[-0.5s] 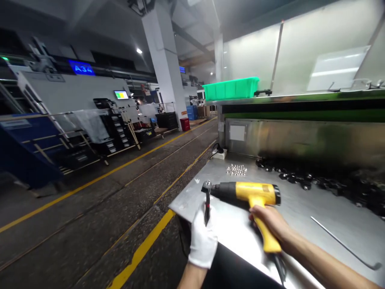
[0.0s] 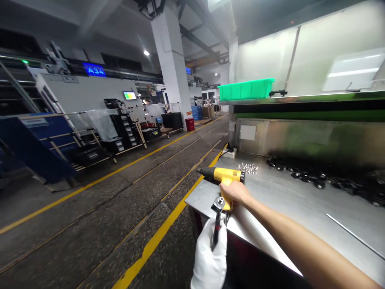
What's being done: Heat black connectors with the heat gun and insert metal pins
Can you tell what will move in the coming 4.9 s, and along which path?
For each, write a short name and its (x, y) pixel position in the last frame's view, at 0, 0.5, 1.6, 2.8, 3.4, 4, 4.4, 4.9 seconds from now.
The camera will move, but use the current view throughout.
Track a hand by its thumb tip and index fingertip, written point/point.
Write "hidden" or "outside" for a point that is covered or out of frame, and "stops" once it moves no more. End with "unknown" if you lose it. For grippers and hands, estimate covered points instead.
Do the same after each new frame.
yellow heat gun: (247, 182) (228, 174) stops
red and black pliers: (217, 225) (257, 216) (289, 219) (299, 221) (303, 223) (297, 223) stops
black connector: (218, 204) (263, 198) (302, 220) (312, 224) (315, 225) (309, 224) (304, 224) (307, 224)
thin bent metal rod: (358, 238) (358, 238) (341, 243) (338, 241) (337, 240) (339, 242) (339, 242) (342, 239)
small metal pin: (221, 200) (267, 196) (309, 223) (319, 229) (323, 231) (317, 229) (344, 230) (349, 230)
left hand: (225, 228)/(225, 216) (265, 223)/(262, 216) (294, 225)/(290, 220) (304, 226)/(288, 223) (311, 230)/(292, 227) (301, 229)/(289, 227) (297, 226)/(289, 227) (300, 226)/(292, 229)

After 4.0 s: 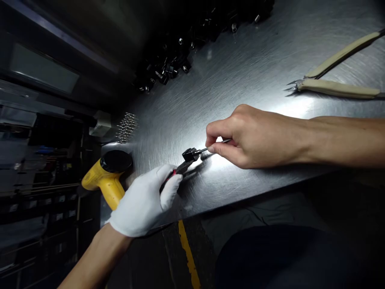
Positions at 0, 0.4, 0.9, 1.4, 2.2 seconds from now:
red and black pliers: (177, 171) (171, 177) (168, 181) (167, 178) (157, 193)
black connector: (190, 155) (185, 162) (183, 164) (177, 158) (158, 173)
thin bent metal rod: (217, 144) (212, 152) (210, 150) (218, 140) (144, 114)
small metal pin: (199, 151) (191, 158) (189, 157) (198, 146) (132, 124)
left hand: (180, 179)/(173, 186) (172, 184)/(172, 188) (169, 187)/(171, 192) (170, 185)/(170, 190) (159, 199)/(158, 195)
right hand: (217, 147)/(212, 153) (214, 155)/(207, 162) (199, 157)/(205, 162) (207, 145)/(213, 150) (129, 121)/(130, 113)

